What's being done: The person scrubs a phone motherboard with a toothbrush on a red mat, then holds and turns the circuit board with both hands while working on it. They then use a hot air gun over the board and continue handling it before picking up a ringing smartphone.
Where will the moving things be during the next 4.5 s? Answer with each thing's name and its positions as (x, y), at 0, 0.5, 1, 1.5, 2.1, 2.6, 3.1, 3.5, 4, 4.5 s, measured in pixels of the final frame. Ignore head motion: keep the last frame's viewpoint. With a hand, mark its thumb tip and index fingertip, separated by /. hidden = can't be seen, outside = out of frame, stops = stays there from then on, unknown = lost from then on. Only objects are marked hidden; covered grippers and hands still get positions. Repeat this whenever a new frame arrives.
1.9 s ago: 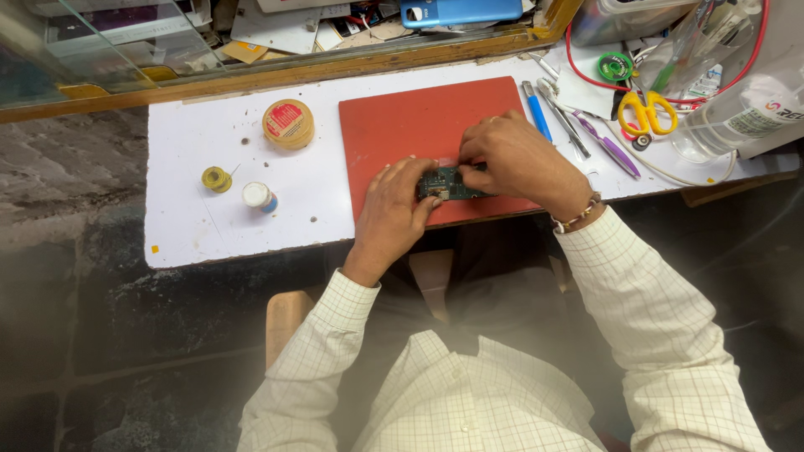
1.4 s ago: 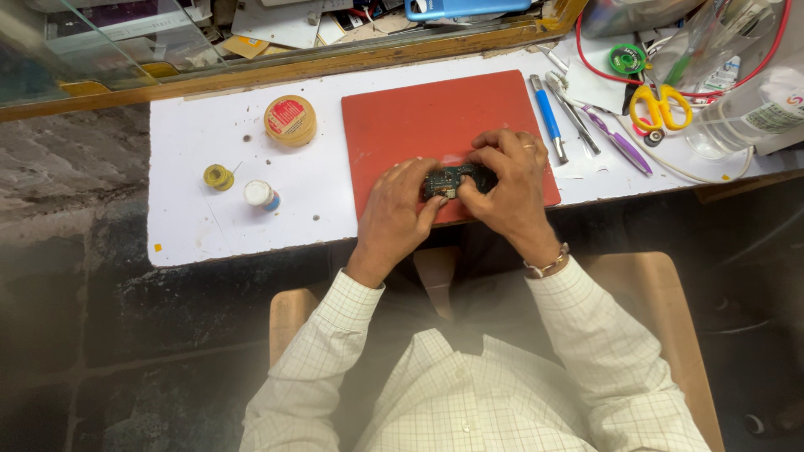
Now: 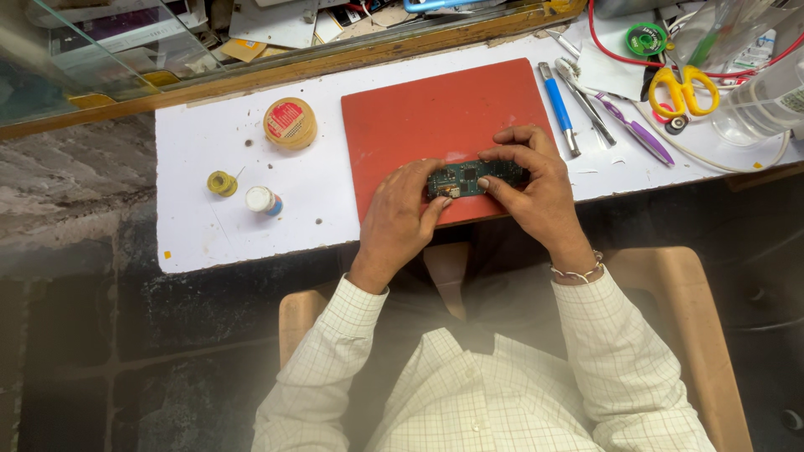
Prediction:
left hand: (448, 199)/(439, 162) (449, 199)/(446, 163) (453, 199)/(451, 177) (457, 202)/(449, 172) (443, 185)/(432, 163) (442, 185)/(432, 164) (445, 189)/(441, 173) stops
right hand: (481, 185)/(484, 157) (480, 181)/(476, 153) (481, 175)/(475, 157) (479, 176)/(474, 157) (479, 191)/(470, 158) (477, 190)/(476, 148) (469, 210)/(470, 151) stops

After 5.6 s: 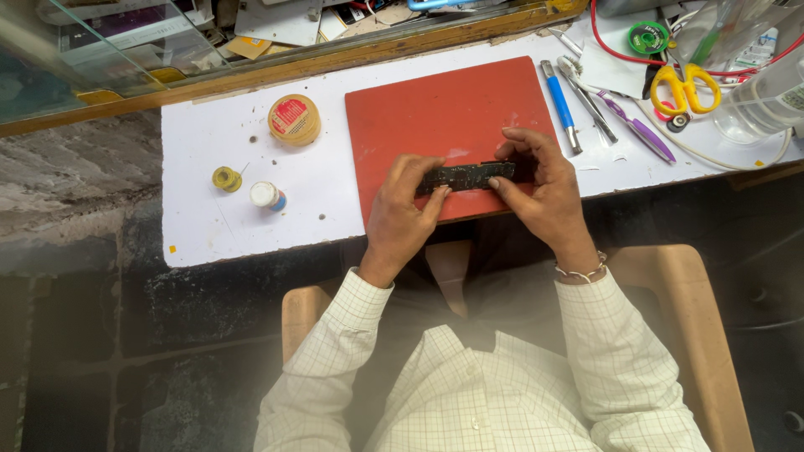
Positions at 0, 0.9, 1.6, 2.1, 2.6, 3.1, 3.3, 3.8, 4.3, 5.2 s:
green phone circuit board with attached screen: (467, 177) (462, 193) (466, 186) (469, 169) (467, 179) (466, 185) (465, 190) (473, 175) (469, 166) (468, 166)
left hand: (447, 190)/(442, 160) (451, 191)/(444, 190) (451, 189)/(445, 175) (441, 186)/(427, 153) (451, 192)/(428, 152) (454, 188)/(441, 170) (449, 180)/(439, 176) (435, 169)/(436, 163) (428, 170)/(426, 147) (428, 170)/(430, 149)
right hand: (490, 184)/(504, 131) (494, 192)/(498, 157) (499, 184)/(501, 165) (496, 192)/(501, 191) (497, 196)/(497, 197) (497, 203)/(496, 204) (493, 205)/(495, 206) (503, 178)/(509, 164) (501, 161)/(506, 129) (504, 157)/(504, 136)

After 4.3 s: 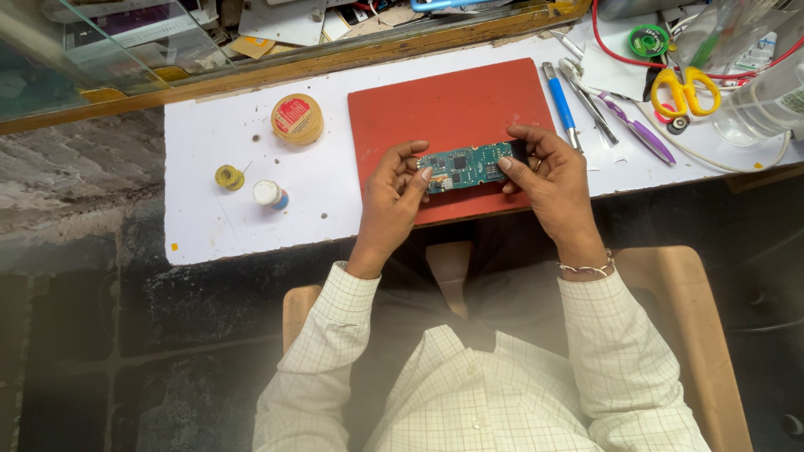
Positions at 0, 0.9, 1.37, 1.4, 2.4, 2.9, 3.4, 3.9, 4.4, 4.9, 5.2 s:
green phone circuit board with attached screen: (470, 167) (469, 167) (469, 173) (467, 175) (461, 187) stops
left hand: (429, 170)/(428, 147) (429, 170)/(431, 149) (439, 178)/(437, 153) (441, 179)/(438, 153) (441, 188)/(443, 176) (438, 187)/(444, 178) (439, 193)/(450, 173) (444, 196)/(456, 170) (443, 186)/(450, 170) stops
right hand: (502, 162)/(508, 130) (505, 158)/(505, 137) (503, 164)/(501, 142) (502, 165)/(501, 143) (496, 175)/(497, 154) (495, 174)/(494, 154) (500, 167)/(493, 149) (502, 170)/(501, 151) stops

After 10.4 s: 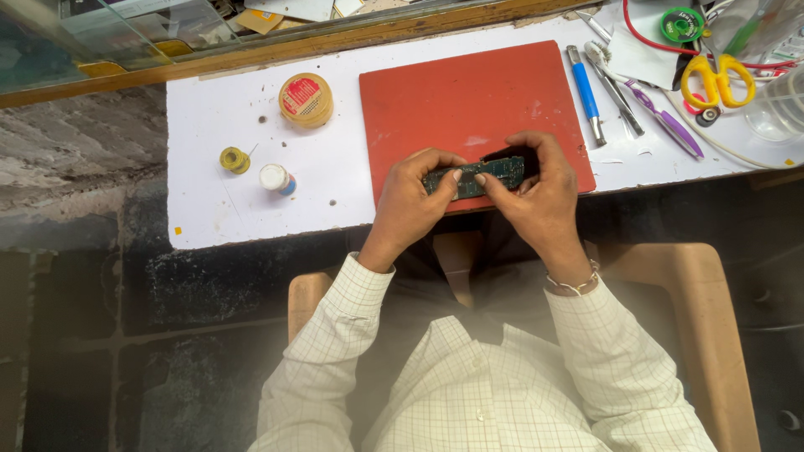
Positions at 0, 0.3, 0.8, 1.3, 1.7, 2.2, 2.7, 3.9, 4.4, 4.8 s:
green phone circuit board with attached screen: (477, 178) (498, 168) (486, 173) (487, 179) (487, 179) (486, 178) (487, 179) (479, 172) stops
left hand: (456, 175)/(461, 168) (473, 178)/(471, 169) (479, 189)/(490, 190) (484, 194)/(493, 198) (485, 197)/(494, 200) (484, 197)/(492, 203) (481, 195)/(486, 200) (465, 183)/(469, 178) stops
right hand: (483, 177)/(512, 140) (515, 158)/(550, 111) (465, 148)/(447, 119) (461, 153)/(444, 136) (463, 153)/(448, 135) (466, 154)/(451, 133) (476, 148)/(456, 134) (470, 141)/(451, 128) stops

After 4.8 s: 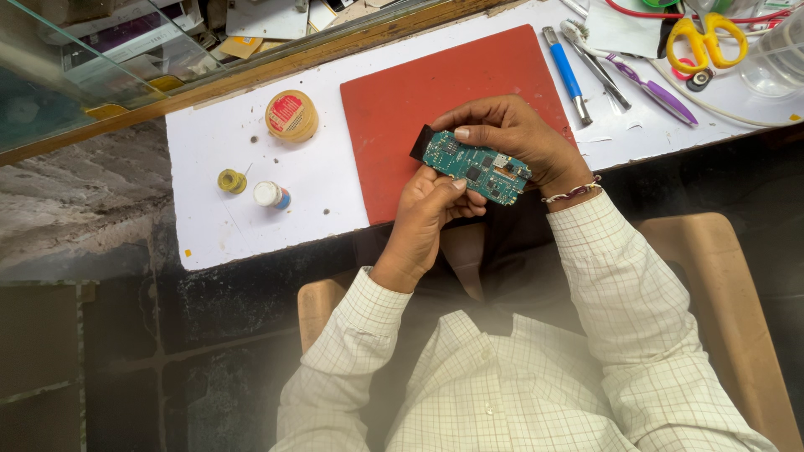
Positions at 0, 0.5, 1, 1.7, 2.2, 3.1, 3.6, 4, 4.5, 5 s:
green phone circuit board with attached screen: (472, 166) (462, 161) (455, 136) (443, 164) (442, 168) (445, 153) (446, 153) (448, 150) (452, 152) (454, 154)
left hand: (460, 179)/(463, 172) (452, 177)/(456, 166) (433, 159)/(437, 145) (418, 162)/(426, 141) (420, 165)/(427, 142) (415, 157)/(416, 136) (418, 158)/(418, 137) (421, 156)/(420, 137) (423, 156)/(424, 135) (426, 158)/(427, 139)
right hand: (458, 136)/(440, 126) (472, 143)/(448, 99) (475, 133)/(466, 97) (492, 174)/(462, 132) (497, 170)/(467, 138) (500, 142)/(484, 132) (497, 140)/(481, 128) (498, 138)/(478, 125) (494, 143)/(482, 128) (497, 144)/(485, 128)

